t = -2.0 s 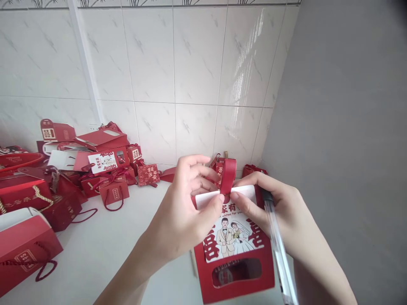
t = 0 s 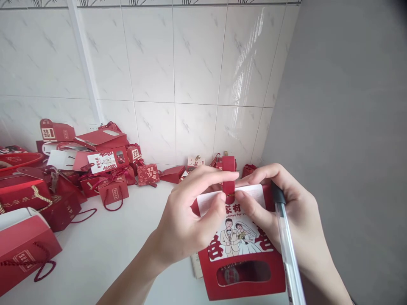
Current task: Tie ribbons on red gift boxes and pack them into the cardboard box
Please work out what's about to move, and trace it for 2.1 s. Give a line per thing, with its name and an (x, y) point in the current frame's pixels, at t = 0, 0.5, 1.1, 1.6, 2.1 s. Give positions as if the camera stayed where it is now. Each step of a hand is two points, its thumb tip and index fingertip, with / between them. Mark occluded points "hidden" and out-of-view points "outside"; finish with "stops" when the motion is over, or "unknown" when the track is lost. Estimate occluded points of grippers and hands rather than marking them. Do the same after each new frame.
clear pen with black grip: (286, 242) (288, 245) (282, 246) (284, 245) (292, 183)
red window gift box with white wedding card: (240, 240) (237, 250) (235, 250) (236, 250) (241, 206)
left hand: (221, 195)/(239, 177) (219, 199)/(240, 174) (220, 195)/(239, 173) (211, 210)/(238, 171) (225, 204)/(227, 184)
right hand: (239, 191)/(252, 191) (238, 192)/(253, 197) (237, 190)/(251, 198) (239, 189)/(252, 198) (262, 158)/(271, 166)

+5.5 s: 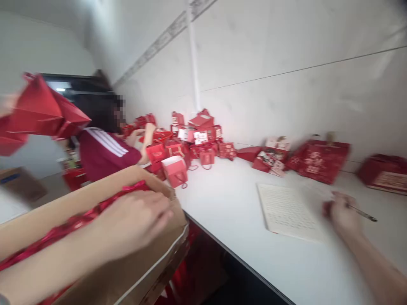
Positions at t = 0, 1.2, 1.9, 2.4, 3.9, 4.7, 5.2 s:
clear pen with black grip: (357, 210) (372, 231) (364, 229) (364, 228) (346, 222) stops
red gift box with pink card and gold loop: hidden (201, 191) (201, 191) (201, 191) (214, 204) (330, 247) (377, 285)
red gift box with cream flap and cartoon faces: hidden (222, 175) (222, 175) (222, 175) (227, 178) outside outside
left hand: (169, 224)/(158, 229) (309, 218)/(313, 214) (314, 223)/(311, 214) (314, 224)/(311, 214) (207, 194)/(205, 190) (316, 227)/(310, 225) (351, 211)/(341, 199)
right hand: (333, 186)/(327, 191) (322, 219)/(337, 233) (319, 225)/(335, 236) (320, 225)/(335, 237) (238, 180)/(238, 180) outside outside

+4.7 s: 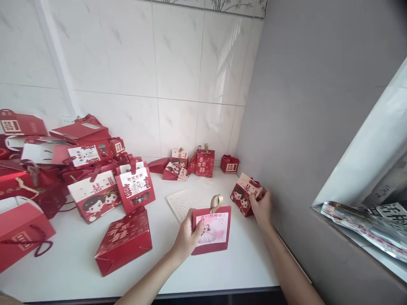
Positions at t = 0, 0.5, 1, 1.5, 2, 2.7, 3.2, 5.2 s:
red gift box with pink card and gold loop: (211, 230) (229, 240) (229, 240) (229, 240) (236, 241) (230, 236) (231, 236) (241, 184)
red gift box with cream flap and cartoon faces: (245, 194) (236, 187) (211, 191) (235, 177) (225, 171) stops
clear plastic wrapper: (203, 183) (203, 183) (203, 183) (203, 183) (203, 183) (239, 191) (335, 199) hidden
large red floral gift box: (125, 241) (125, 241) (125, 241) (125, 241) (125, 241) (125, 241) (125, 241) (168, 211)
left hand: (203, 219)/(201, 220) (216, 198)/(213, 191) (213, 202)/(207, 188) (208, 208)/(218, 200) (226, 240)/(228, 232) (222, 231)/(225, 227) (224, 231)/(224, 227) unknown
right hand: (251, 192)/(258, 188) (244, 167)/(242, 166) (224, 171)/(224, 162) (239, 177)/(244, 178) unknown

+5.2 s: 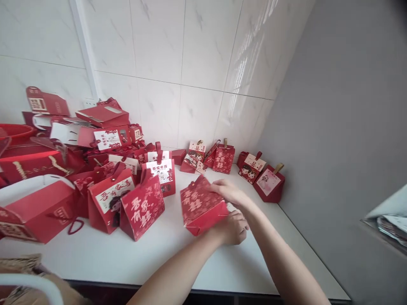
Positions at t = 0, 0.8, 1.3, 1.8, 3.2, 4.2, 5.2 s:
red window gift box with white wedding card: (161, 176) (161, 176) (161, 176) (161, 176) (215, 155) (230, 169) (230, 169)
red window gift box with white wedding card: (158, 157) (158, 157) (158, 157) (158, 157) (158, 157) (157, 170) (261, 185)
large red floral gift box: (202, 204) (291, 203) (293, 206) stops
small red floral gift box: (142, 208) (142, 208) (141, 210) (168, 190) (247, 167) stops
right hand: (208, 187)/(215, 195) (278, 217)/(287, 230) (148, 210)/(153, 186) (181, 196)/(182, 186) (218, 161)/(226, 156) (168, 162)/(167, 158) (263, 182)/(264, 173)

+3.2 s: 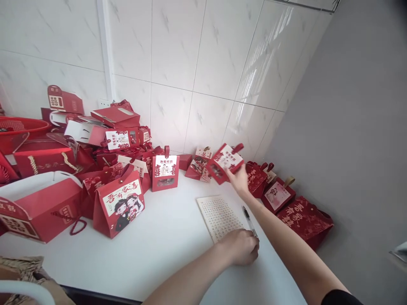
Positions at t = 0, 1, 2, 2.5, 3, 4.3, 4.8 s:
red window gift box with white wedding card: (225, 164) (241, 179) stops
red window gift box with white wedding card: (165, 172) (164, 174) (272, 200) stops
red gift box with cartoon bride and groom: (120, 206) (120, 206) (120, 206) (117, 209) (184, 183) hidden hidden
handwritten paper notepad: (220, 219) (220, 219) (220, 219) (227, 234) (237, 253) (242, 253) (242, 253)
left hand: (254, 251)/(256, 252) (254, 244)/(263, 245) (253, 251)/(253, 240) unknown
right hand: (226, 169)/(234, 165) (176, 167)/(175, 162) (273, 196)/(275, 186) (135, 196)/(118, 178) (199, 172)/(201, 168) (244, 200)/(243, 197) (204, 222)/(222, 176)

